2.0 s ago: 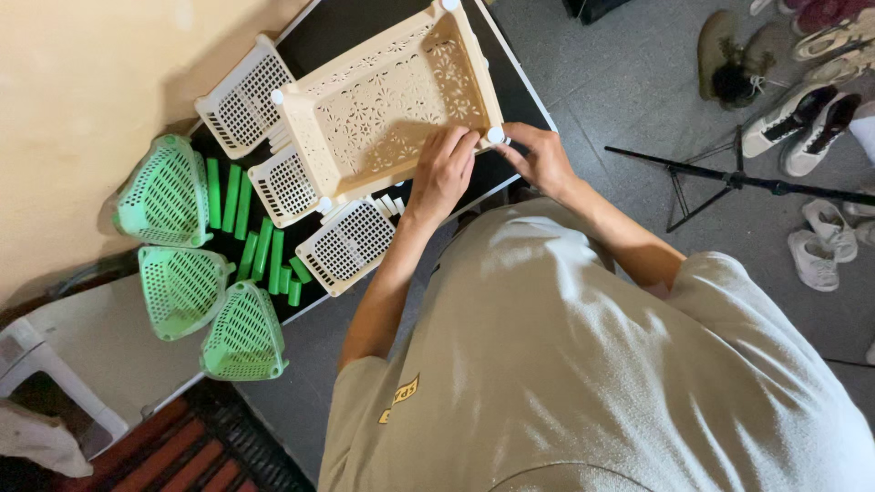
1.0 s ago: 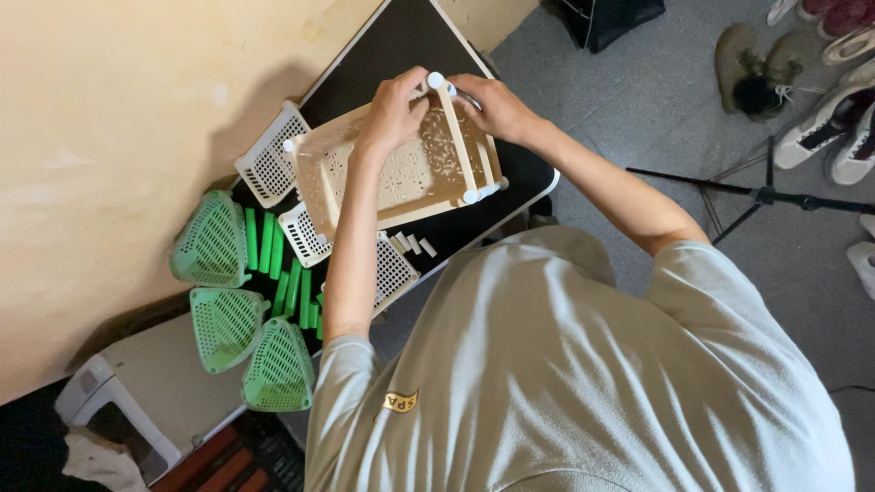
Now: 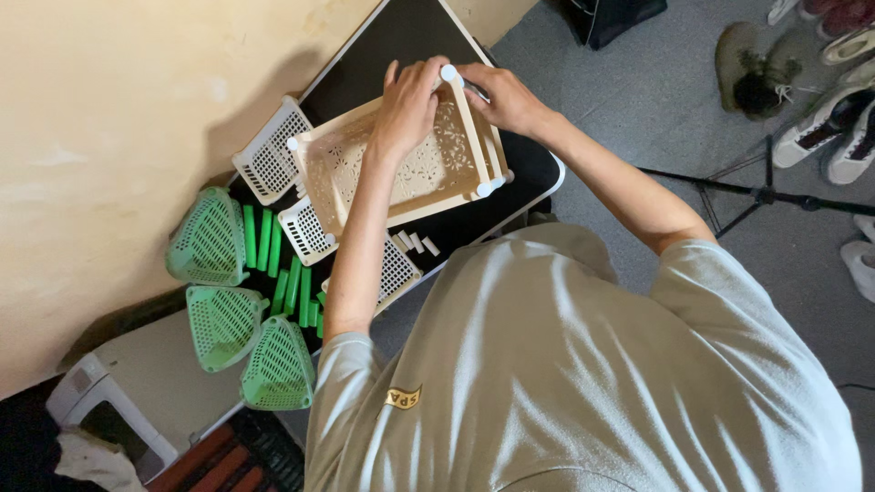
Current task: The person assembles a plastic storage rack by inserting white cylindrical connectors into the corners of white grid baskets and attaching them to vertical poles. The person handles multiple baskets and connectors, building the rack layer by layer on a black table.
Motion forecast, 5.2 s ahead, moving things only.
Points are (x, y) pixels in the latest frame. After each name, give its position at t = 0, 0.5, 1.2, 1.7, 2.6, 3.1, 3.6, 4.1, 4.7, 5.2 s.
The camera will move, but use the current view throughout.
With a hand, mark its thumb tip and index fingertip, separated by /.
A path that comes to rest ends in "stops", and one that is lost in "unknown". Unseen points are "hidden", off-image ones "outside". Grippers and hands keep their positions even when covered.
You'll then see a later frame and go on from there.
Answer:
beige tiered storage rack: (399, 157) (385, 156) (392, 168) (407, 151) (420, 122) (448, 142) (425, 175) (430, 175) (436, 173) (476, 137)
left hand: (433, 92)/(440, 49) (481, 143)/(469, 142) (485, 167)/(468, 159) (362, 213)/(376, 190) (377, 186)/(391, 165) (386, 141)/(387, 125) (368, 151)/(396, 146) (377, 143)/(402, 140) (393, 137)/(417, 146) (409, 148)/(429, 157)
right hand: (461, 93)/(450, 62) (504, 190)/(490, 162) (502, 163)/(494, 136) (545, 151)/(534, 110) (589, 78)/(563, 49) (627, 45)/(582, 40) (379, 184)/(401, 181) (385, 183)/(406, 184) (392, 187)/(420, 181) outside

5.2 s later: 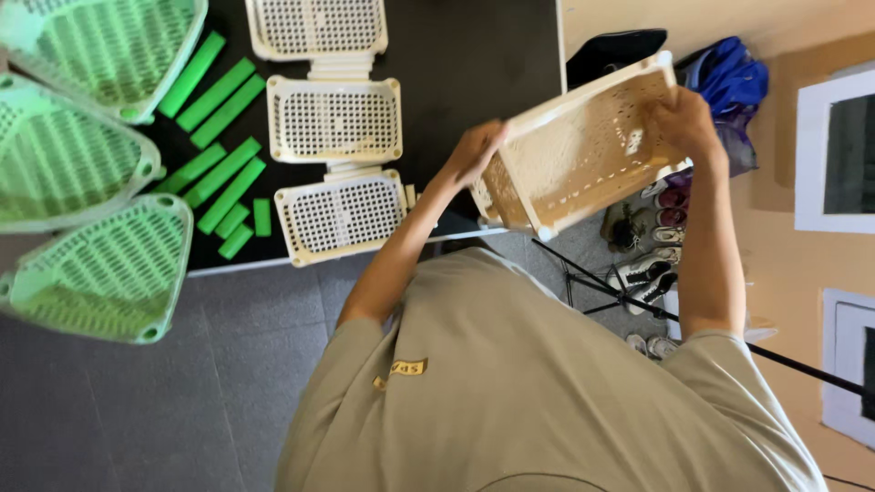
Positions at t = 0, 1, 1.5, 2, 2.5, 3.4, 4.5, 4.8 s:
beige tiered storage rack: (581, 150) (575, 167) (571, 164) (569, 168) (568, 171) (560, 161) (518, 10) (513, 18)
left hand: (504, 129)/(493, 149) (582, 50)/(595, 72) (580, 50)/(596, 59) (580, 48)/(588, 69) (588, 55)/(589, 75) (556, 22)/(571, 35) outside outside
right hand: (649, 107)/(654, 101) (601, 95)/(603, 84) (595, 91)/(599, 84) (596, 94)/(599, 86) (596, 96)/(602, 89) (590, 92)/(594, 87) outside outside

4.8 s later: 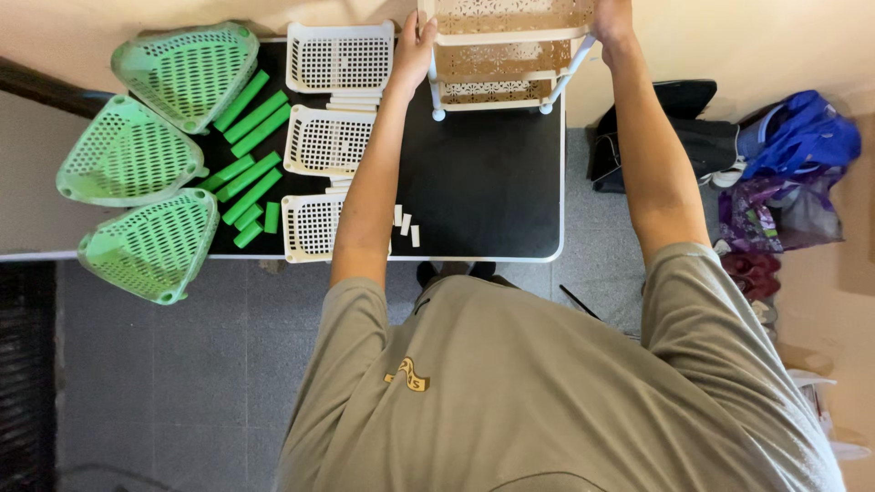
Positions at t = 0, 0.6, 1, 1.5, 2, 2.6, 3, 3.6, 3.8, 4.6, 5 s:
beige tiered storage rack: (506, 45) (468, 95) stops
white grid basket: (323, 228) (323, 228) (323, 228) (323, 228) (323, 228) (323, 228) (346, 225) (339, 227) (281, 237) (115, 175) (130, 173)
white cylindrical connector: (414, 236) (414, 236) (414, 236) (414, 236) (437, 225) (447, 227) (430, 223) (339, 199) (328, 206) (405, 227) (395, 224)
left hand: (436, 12)/outside (384, 71)/(380, 50) (353, 226)/(358, 219) (369, 254)/(370, 246) (364, 263)/(367, 255) (361, 264)/(364, 258) (387, 268)/(391, 247) (384, 251)/(385, 247) (362, 246)/(356, 237) (216, 193)/(184, 172) (216, 197)/(186, 175)

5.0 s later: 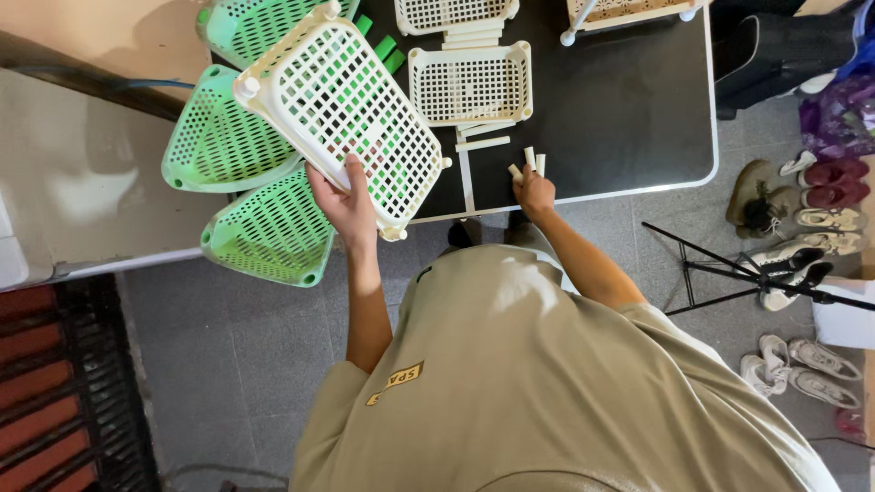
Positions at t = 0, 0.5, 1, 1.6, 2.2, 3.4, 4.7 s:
white grid basket: (349, 120) (347, 115) (346, 113) (377, 107) (410, 101) (397, 85) (428, 83)
white cylindrical connector: (530, 173) (526, 166) (521, 159) (534, 184) (490, 196) (484, 180) (495, 166)
left hand: (351, 160)/(317, 140) (355, 156)/(324, 132) (348, 149)/(314, 126) (361, 132)/(329, 108) (395, 115)/(361, 93) (403, 109)/(361, 89) (380, 92)/(367, 73)
right hand: (511, 176)/(524, 171) (513, 178)/(528, 174) (521, 164)/(520, 153) (541, 186)/(534, 166) (490, 203)/(508, 182) (501, 178)/(507, 156) (516, 158)/(484, 147)

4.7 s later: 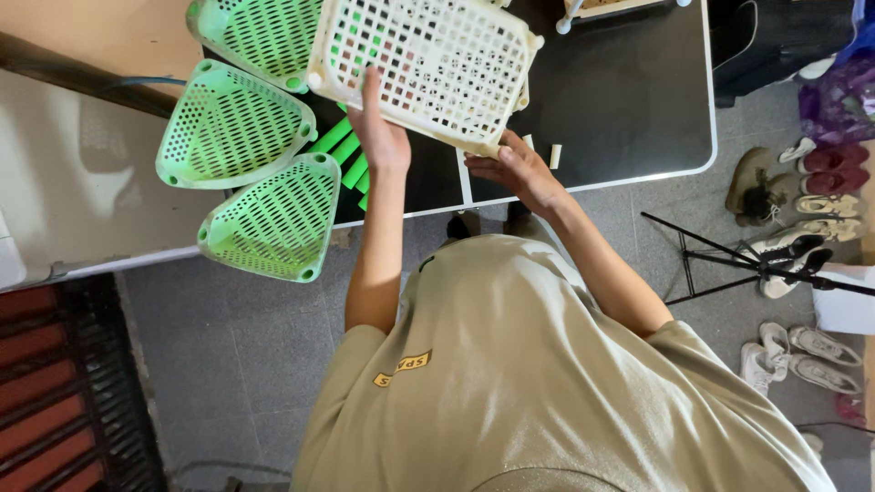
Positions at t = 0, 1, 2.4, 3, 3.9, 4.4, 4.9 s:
white grid basket: (424, 66) (386, 90) (466, 31) (476, 41) (510, 60) (489, 93) (470, 78)
white cylindrical connector: (492, 153) (447, 176) hidden hidden hidden hidden hidden
white cylindrical connector: hidden (509, 114) (524, 87) (511, 107) (512, 111) (500, 134) (473, 185)
left hand: (373, 79)/(360, 60) (374, 111)/(369, 99) (473, 89)/(466, 76) (475, 98)/(471, 83) (490, 110)/(486, 104) (485, 126)/(497, 99) (453, 130)/(449, 82)
right hand: (514, 144)/(481, 135) (503, 122)/(512, 120) (524, 95)/(522, 76) (501, 120)/(504, 105) (501, 130)/(512, 97) (503, 179)/(490, 72) (521, 101)/(532, 42)

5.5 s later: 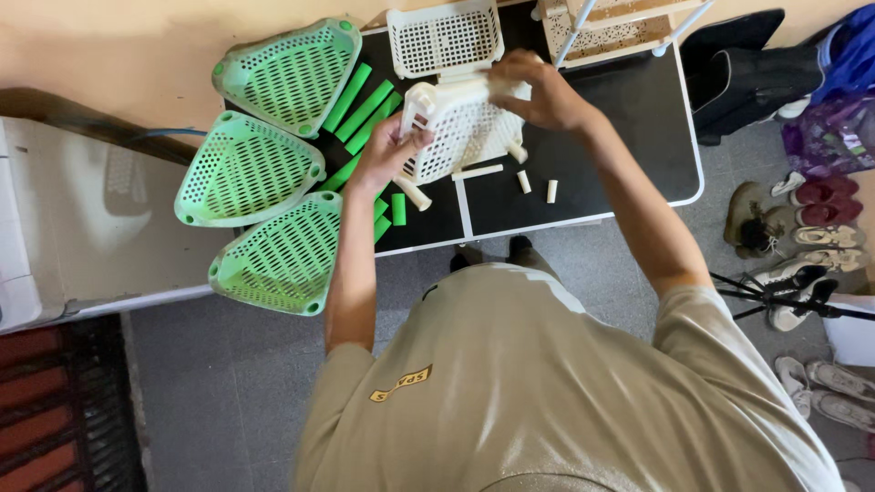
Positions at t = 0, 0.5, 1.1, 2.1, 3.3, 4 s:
white grid basket: (458, 130) (408, 132) (406, 90) (430, 96) (468, 119) (454, 57)
white cylindrical connector: (414, 195) (411, 209) (422, 202) (437, 210) (472, 209) (488, 158)
white cylindrical connector: (524, 182) (515, 179) (489, 122) (475, 127) (496, 139) (431, 170)
left hand: (427, 138)/(432, 126) (413, 151)/(410, 141) (423, 153)/(419, 129) (442, 160)/(438, 132) (449, 143)/(465, 128) (419, 127)/(421, 114)
right hand: (497, 103)/(488, 76) (509, 183)/(524, 169) (495, 143)/(491, 116) (484, 138)/(497, 113) (489, 159)/(492, 137) (551, 140)/(570, 132)

